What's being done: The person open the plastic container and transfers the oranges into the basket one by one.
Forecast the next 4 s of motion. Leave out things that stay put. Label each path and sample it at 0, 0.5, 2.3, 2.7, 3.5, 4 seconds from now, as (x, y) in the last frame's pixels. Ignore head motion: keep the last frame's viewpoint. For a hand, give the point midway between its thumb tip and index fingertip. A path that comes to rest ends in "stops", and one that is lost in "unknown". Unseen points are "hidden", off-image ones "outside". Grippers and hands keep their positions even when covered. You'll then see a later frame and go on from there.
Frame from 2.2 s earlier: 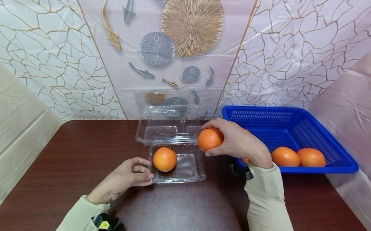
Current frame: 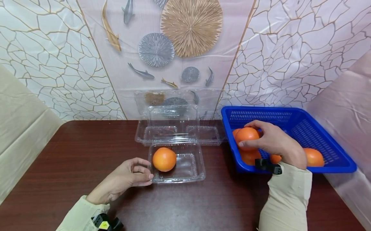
reddish orange: (248, 137) (244, 135) hidden (255, 131) stops
right hand: (244, 135) (241, 132) (232, 126) (225, 127) (213, 129) (206, 132)

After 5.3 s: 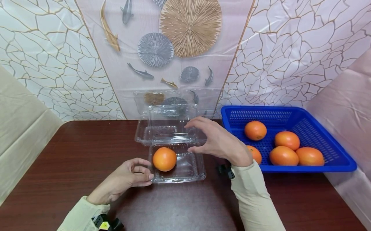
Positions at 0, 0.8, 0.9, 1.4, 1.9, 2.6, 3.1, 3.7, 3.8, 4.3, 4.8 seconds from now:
right hand: (190, 139) (184, 143) (183, 144) (180, 145) (175, 148) (170, 153) (168, 157) (164, 163) stops

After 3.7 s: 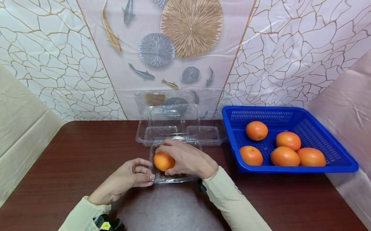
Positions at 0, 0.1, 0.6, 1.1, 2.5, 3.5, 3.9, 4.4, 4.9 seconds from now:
yellowish orange: (165, 160) (165, 160) (164, 163) (165, 163) (176, 151) (184, 144) (192, 139) (207, 132) (220, 130)
left hand: (158, 170) (158, 170) (158, 170) (158, 170) (156, 167) (153, 163) (153, 163) (151, 163) (154, 166)
right hand: (165, 164) (165, 164) (164, 167) (165, 166) (173, 155) (182, 147) (189, 142) (203, 134) (216, 131)

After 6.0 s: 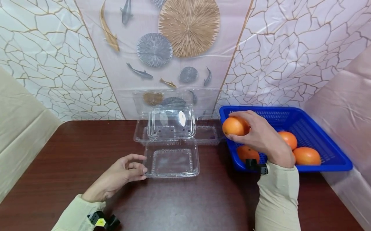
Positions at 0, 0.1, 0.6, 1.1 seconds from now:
yellowish orange: (235, 127) (235, 127) (240, 129) (241, 132)
right hand: (231, 125) (232, 125) (238, 126) (239, 129)

